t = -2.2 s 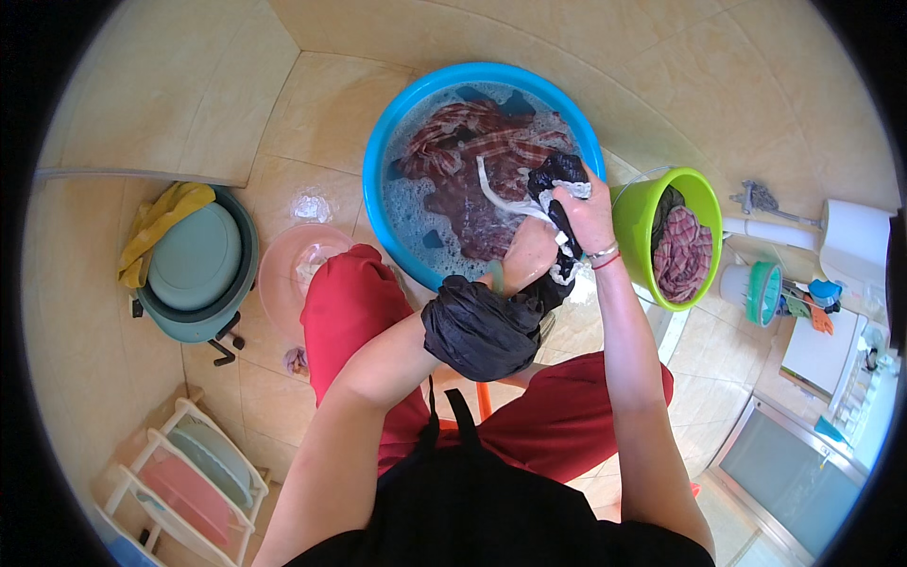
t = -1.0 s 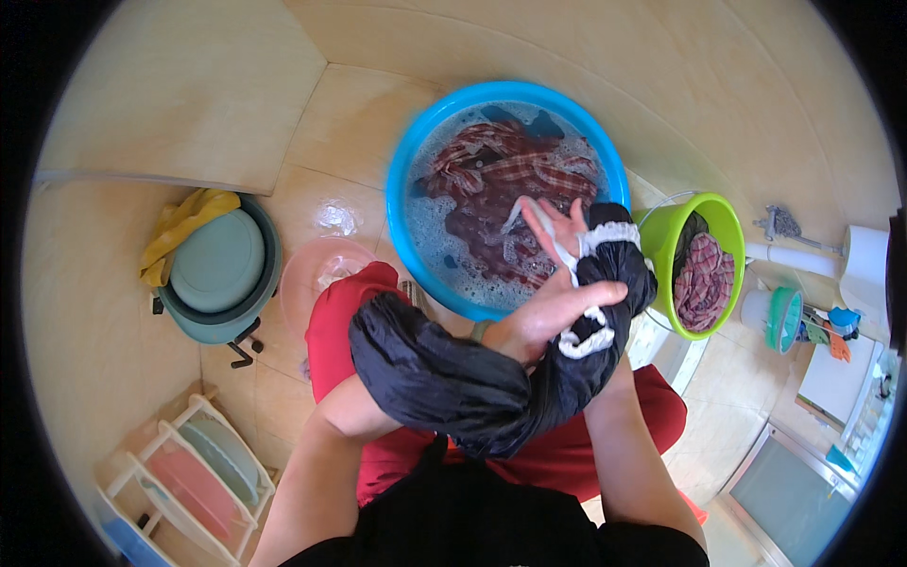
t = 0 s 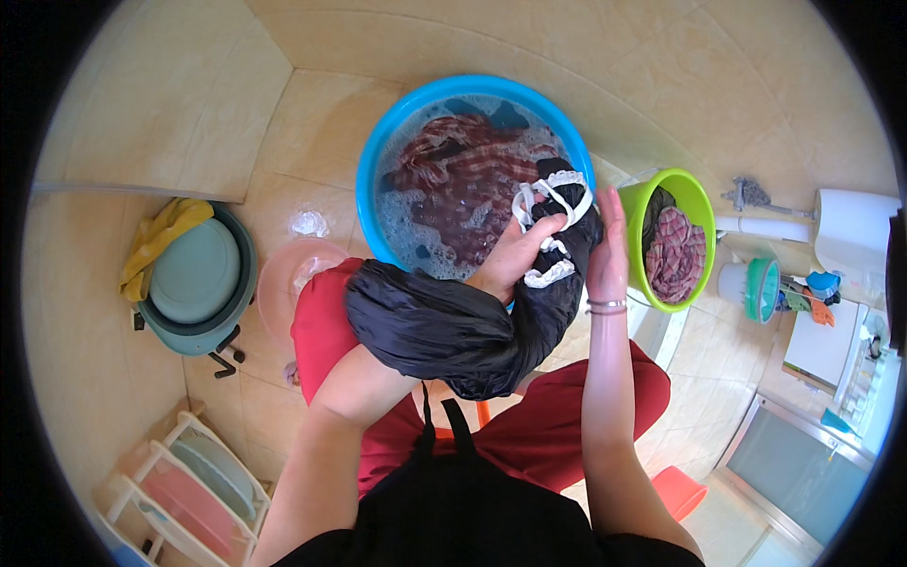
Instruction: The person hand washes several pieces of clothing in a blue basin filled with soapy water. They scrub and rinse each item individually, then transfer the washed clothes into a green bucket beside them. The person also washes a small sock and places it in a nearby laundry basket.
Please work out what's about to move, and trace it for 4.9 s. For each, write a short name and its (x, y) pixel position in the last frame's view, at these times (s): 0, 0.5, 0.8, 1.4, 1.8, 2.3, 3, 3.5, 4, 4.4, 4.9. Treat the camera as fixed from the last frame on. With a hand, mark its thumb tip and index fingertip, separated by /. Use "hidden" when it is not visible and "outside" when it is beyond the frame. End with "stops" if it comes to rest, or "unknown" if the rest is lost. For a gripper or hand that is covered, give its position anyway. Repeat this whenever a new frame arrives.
black garment with white trim: (475, 323) (468, 335) (465, 341) (453, 304) (497, 259) (617, 242) (680, 246) (699, 229) (665, 212) (661, 212) (683, 218)
left hand: (561, 215)/(554, 198) (555, 236)/(551, 233) (543, 231)/(532, 223) (507, 224)/(485, 197) (493, 204)/(463, 190) (592, 235)/(614, 196) (668, 259)/(687, 255) (677, 245)/(703, 218) (652, 226)/(664, 185) (639, 239)/(661, 220) (518, 176)/(525, 144)
right hand: (623, 217)/(609, 189) (532, 225)/(532, 194) (528, 201)/(536, 192) (504, 287)/(527, 204) (530, 321)/(568, 266) (638, 256)/(631, 231) (703, 255)/(710, 249) (677, 238)/(701, 223) (672, 201)/(678, 202) (657, 175)/(667, 160) (573, 186)/(589, 152)

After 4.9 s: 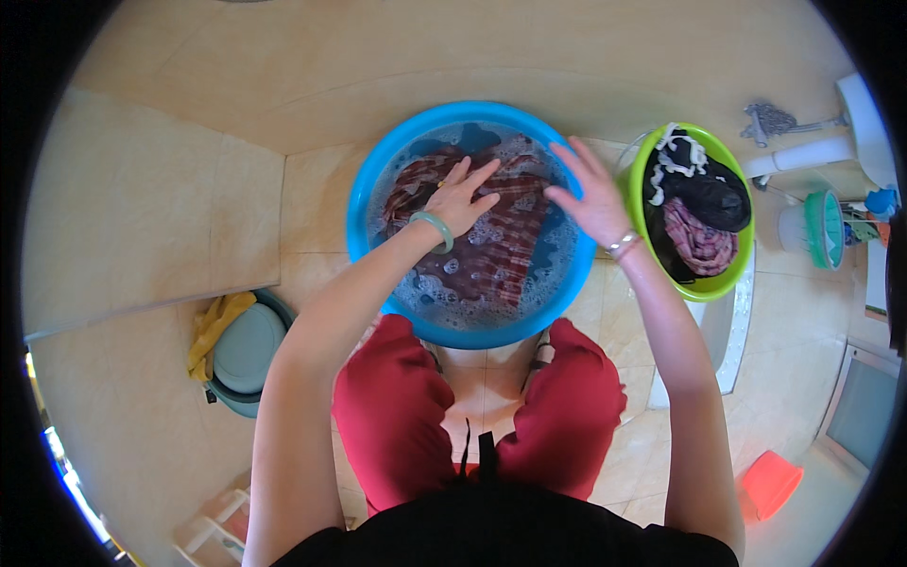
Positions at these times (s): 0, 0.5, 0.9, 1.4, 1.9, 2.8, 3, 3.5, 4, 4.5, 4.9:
maroon plaid garment: (479, 227) (461, 219) (460, 213) (474, 209) (473, 207) (454, 199) (454, 201) (458, 194) (468, 183) (470, 187) (461, 183)
left hand: (495, 199)/(495, 162) (470, 195)/(463, 189) (446, 185)/(470, 191) (454, 195)/(470, 188) (444, 191)/(466, 187) (429, 205)/(421, 195) (454, 252)/(454, 247) (426, 199)/(461, 200) (442, 202)/(462, 192) (518, 249)/(510, 233) (453, 233)/(454, 226)
right hand: (552, 192)/(556, 148) (512, 209)/(508, 169) (479, 214)/(497, 180) (421, 261)/(427, 245) (480, 182)/(484, 188) (499, 248)/(498, 222) (507, 226)/(506, 210) (441, 310)/(422, 274) (431, 235)/(449, 235) (522, 216)/(535, 204) (486, 233)/(491, 199)

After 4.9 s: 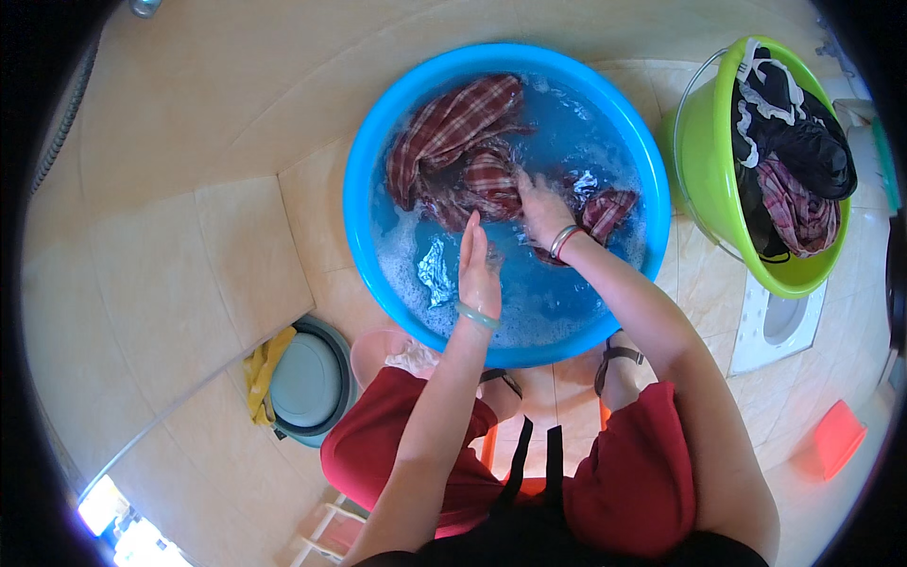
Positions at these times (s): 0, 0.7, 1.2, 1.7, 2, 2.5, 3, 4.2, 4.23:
maroon plaid garment: (475, 156) (505, 190) (509, 178) (537, 233) (507, 207) (494, 238) (504, 202) (513, 230) (515, 228)
left hand: (478, 230)/(479, 215) (463, 183)/(492, 161) (497, 192)/(506, 222) (507, 365)/(496, 360) (468, 228)/(457, 178) (461, 213)/(447, 174) (446, 151)/(507, 152) (474, 187)/(468, 173) (472, 186)/(465, 172)
right hand: (521, 210)/(517, 166) (444, 316)/(450, 302) (524, 191)/(525, 198) (547, 150)/(537, 130) (580, 142)/(581, 110) (532, 197)/(538, 149) (512, 256)/(488, 229) (523, 142)/(533, 150) (526, 146)/(538, 148)

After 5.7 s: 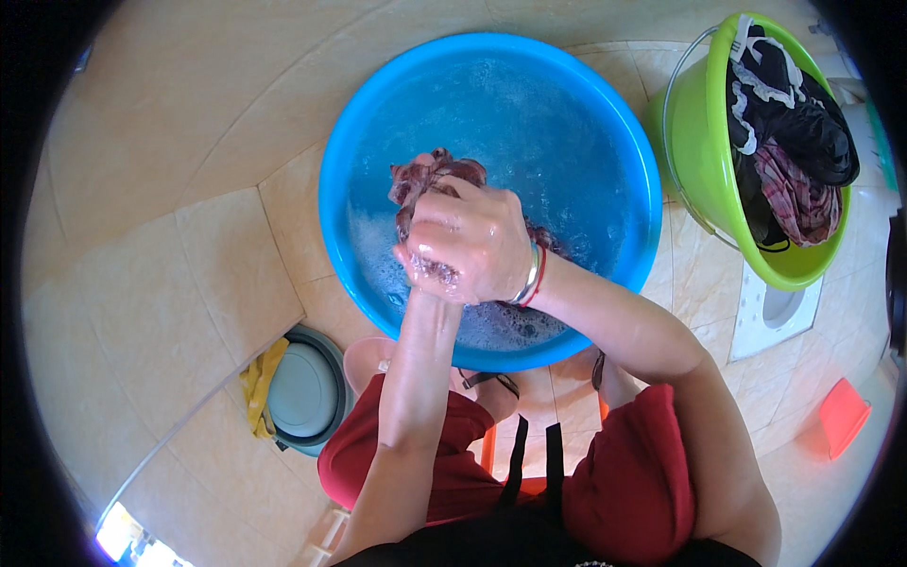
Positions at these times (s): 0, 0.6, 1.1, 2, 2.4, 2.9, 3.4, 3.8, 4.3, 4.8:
maroon plaid garment: (446, 198) (481, 188) (516, 198) (467, 239) (410, 334) (314, 357) (452, 398) (491, 242) (470, 288) (453, 288)
left hand: (425, 188)/(437, 160) (452, 193)/(399, 154) (462, 177)/(426, 142) (421, 195)/(369, 95) (367, 255)/(191, 69) (316, 260)/(383, 228) (422, 235)/(470, 215) (430, 264)/(455, 237) (487, 291)/(492, 245) (436, 299)/(449, 233)
right hand: (409, 251)/(431, 245) (524, 156)/(529, 108) (502, 164)/(462, 134) (445, 233)/(404, 112) (371, 265)/(354, 113) (262, 372)/(212, 192) (424, 546)/(345, 501) (533, 81)/(486, 102) (426, 246)/(407, 169) (430, 208)/(428, 168)

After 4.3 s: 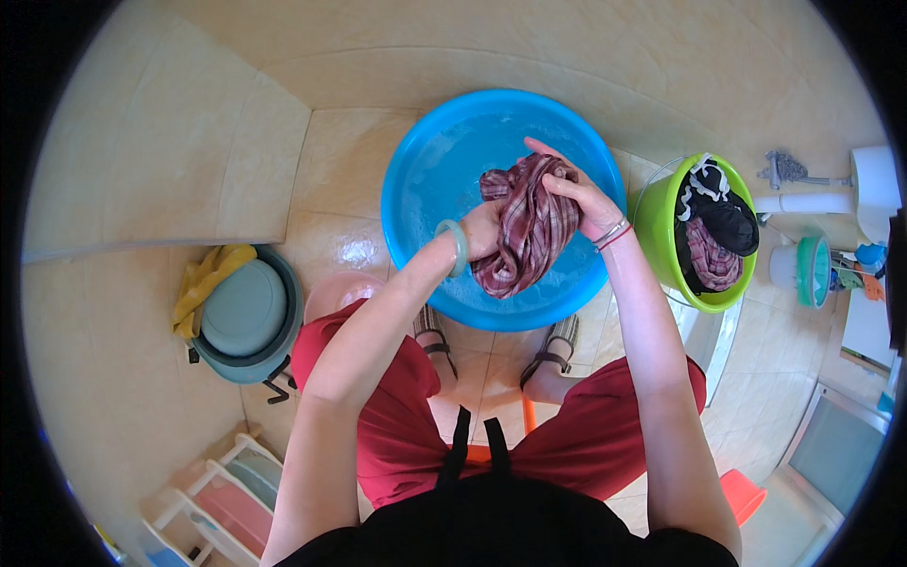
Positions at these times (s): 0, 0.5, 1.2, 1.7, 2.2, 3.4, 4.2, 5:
maroon plaid garment: (527, 223) (523, 214) (535, 186) (547, 204) (549, 242) (557, 179) (700, 238) (708, 250)
left hand: (533, 231)/(537, 212) (513, 215)/(522, 191) (506, 163)/(494, 145) (559, 223)/(567, 202) (566, 242)/(570, 235) (503, 131)/(540, 138) (701, 260)/(718, 214) (713, 239)/(727, 192)
right hand: (549, 172)/(528, 144) (557, 158)/(552, 146) (600, 156)/(565, 144) (555, 159)/(525, 153) (540, 171)/(514, 176) (632, 170)/(603, 157) (717, 262)/(743, 246) (727, 230)/(735, 204)

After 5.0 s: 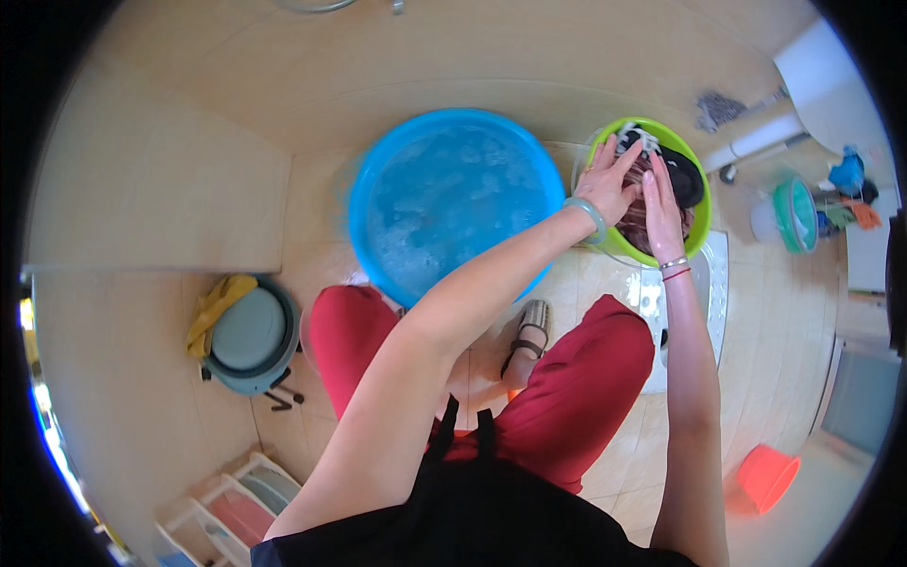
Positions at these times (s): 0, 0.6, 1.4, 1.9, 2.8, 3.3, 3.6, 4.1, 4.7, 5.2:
lavender sock: hidden (296, 422) (357, 398) (316, 390) (480, 204) (478, 193) (493, 187) (503, 183) (503, 183) (490, 204)
beige sock: hidden hidden hidden (334, 396) (466, 217) (447, 222) (451, 220) (465, 210) (478, 214) (473, 218)
left hand: (633, 189)/(634, 142) (293, 284)/(268, 250) (369, 392)/(352, 383) (324, 391)/(320, 380) (454, 198)/(461, 194) (445, 216)/(440, 202) (451, 220)/(449, 199) (457, 213)/(456, 194) (472, 233)/(469, 223) (463, 225)/(463, 212)
right hand: (640, 176)/(650, 152) (276, 273)/(283, 250) (321, 387)/(338, 381) (294, 374)/(316, 361) (488, 198)/(487, 187) (484, 201)/(482, 185) (481, 209)/(484, 204) (479, 218)/(473, 203) (494, 203)/(494, 205) (491, 228)/(493, 212)

